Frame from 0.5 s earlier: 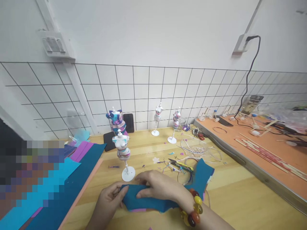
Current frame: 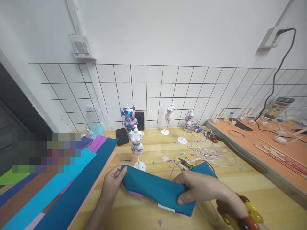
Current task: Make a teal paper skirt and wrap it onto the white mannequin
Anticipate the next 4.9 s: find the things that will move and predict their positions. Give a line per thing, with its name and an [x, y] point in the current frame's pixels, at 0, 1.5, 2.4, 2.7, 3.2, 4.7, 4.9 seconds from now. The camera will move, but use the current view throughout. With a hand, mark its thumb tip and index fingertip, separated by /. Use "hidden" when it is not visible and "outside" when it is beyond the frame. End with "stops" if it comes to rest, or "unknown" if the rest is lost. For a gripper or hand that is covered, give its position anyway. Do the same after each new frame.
long teal paper strip: [166, 190] [183, 211] [179, 210] [180, 213] [173, 215] [169, 196] [173, 187]
white mini mannequin with paper scraps: [137, 147] [136, 146] [127, 149] [132, 151] [133, 151] [139, 148] [146, 143]
left hand: [128, 168]/[127, 174] [136, 153]/[138, 153] [128, 154]/[133, 155] [134, 157]/[137, 162] [127, 153]/[134, 162] [139, 154]/[138, 164] [147, 151]/[145, 159]
right hand: [182, 206]/[181, 199] [212, 203]/[206, 200] [197, 197]/[193, 198] [179, 188]/[176, 188] [159, 189]/[156, 189] [142, 169]/[147, 177] [150, 160]/[154, 169]

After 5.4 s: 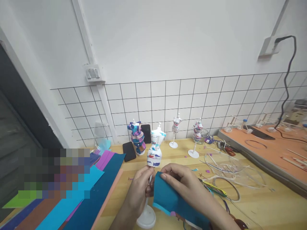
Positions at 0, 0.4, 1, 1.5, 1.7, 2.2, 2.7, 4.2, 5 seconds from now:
long teal paper strip: [175, 201] [171, 199] [169, 195] [168, 195] [169, 194] [168, 192] [169, 193] [167, 193] [166, 190]
left hand: [155, 165]/[152, 180] [161, 174]/[162, 173] [168, 179]/[169, 171] [169, 177]/[170, 171] [169, 178]/[170, 170] [170, 176]/[170, 168] [170, 176]/[170, 168] [161, 167]/[160, 157] [157, 167]/[154, 153]
right hand: [162, 174]/[161, 179] [162, 173]/[159, 176] [165, 171]/[164, 177] stops

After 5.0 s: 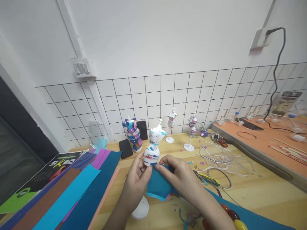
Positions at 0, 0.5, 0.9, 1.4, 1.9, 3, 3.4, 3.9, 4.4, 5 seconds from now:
long teal paper strip: [161, 185] [159, 187] [159, 188] [158, 189] [160, 187] [161, 188] [161, 187] [160, 188] [163, 191] [162, 189]
left hand: [151, 163]/[149, 149] [152, 165]/[149, 149] [152, 165]/[150, 149] [151, 165]/[149, 150] [152, 165]/[151, 150] [156, 167]/[152, 156] [154, 166]/[152, 158] [155, 169]/[152, 157] [153, 168]/[150, 157] [155, 170]/[151, 157]
right hand: [158, 165]/[159, 170] [157, 170]/[154, 171] [157, 172]/[150, 171] [158, 172]/[149, 171] [158, 169]/[156, 170] [158, 169]/[159, 169] [158, 171]/[158, 171] [159, 171]/[158, 172] [158, 174]/[155, 176] [158, 172]/[156, 173]

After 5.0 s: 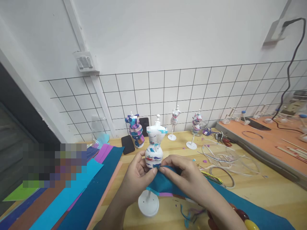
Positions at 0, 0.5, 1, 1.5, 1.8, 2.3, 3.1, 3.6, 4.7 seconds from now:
long teal paper strip: [166, 185] [166, 184] [165, 188] [164, 191] [165, 189] [166, 190] stops
right hand: [162, 168]/[160, 170] [162, 167]/[162, 170] [159, 175]/[162, 180] [158, 179]/[160, 180] [161, 169]/[161, 174] [162, 170]/[160, 174] [162, 172]/[160, 176] [162, 173]/[160, 176] [163, 176]/[159, 181]

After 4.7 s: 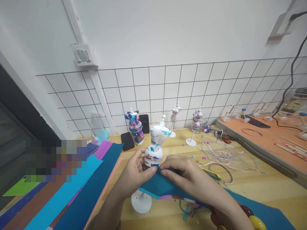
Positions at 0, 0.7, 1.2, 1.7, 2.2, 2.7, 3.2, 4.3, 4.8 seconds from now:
long teal paper strip: [167, 187] [170, 184] [170, 186] [171, 184] [174, 190] [181, 194] [168, 182] [254, 220] [253, 218]
white mini mannequin with paper scraps: [153, 156] [156, 156] [157, 157] [156, 157] [158, 160] [152, 157] [158, 162] [183, 178] [183, 177]
left hand: [158, 165]/[156, 154] [159, 167]/[157, 155] [161, 168]/[160, 156] [163, 164]/[161, 157] [166, 168]/[163, 161] [161, 163]/[158, 155] [166, 168]/[163, 165] [191, 190]/[191, 174] [193, 195]/[190, 173]
right hand: [163, 171]/[159, 177] [162, 169]/[164, 173] [163, 170]/[165, 174] [166, 171]/[166, 172] [171, 176]/[171, 177] [171, 186]/[169, 168] [170, 198]/[162, 193] [189, 190]/[190, 194] [187, 190]/[186, 191]

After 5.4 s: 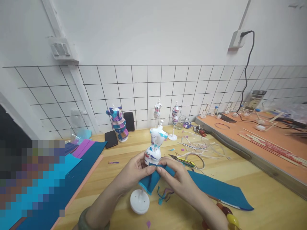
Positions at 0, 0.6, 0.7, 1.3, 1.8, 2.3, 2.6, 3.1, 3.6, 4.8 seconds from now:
long teal paper strip: [204, 183] [203, 178] [202, 178] [201, 179] [164, 186] [163, 187] [164, 187] [165, 187] [165, 186] [165, 189]
left hand: [157, 167]/[159, 154] [153, 160]/[152, 144] [153, 160]/[151, 143] [155, 163]/[151, 145] [156, 165]/[152, 144] [155, 166]/[151, 144] [156, 166]/[153, 145] [157, 167]/[153, 145] [157, 166]/[154, 146] [158, 166]/[159, 153]

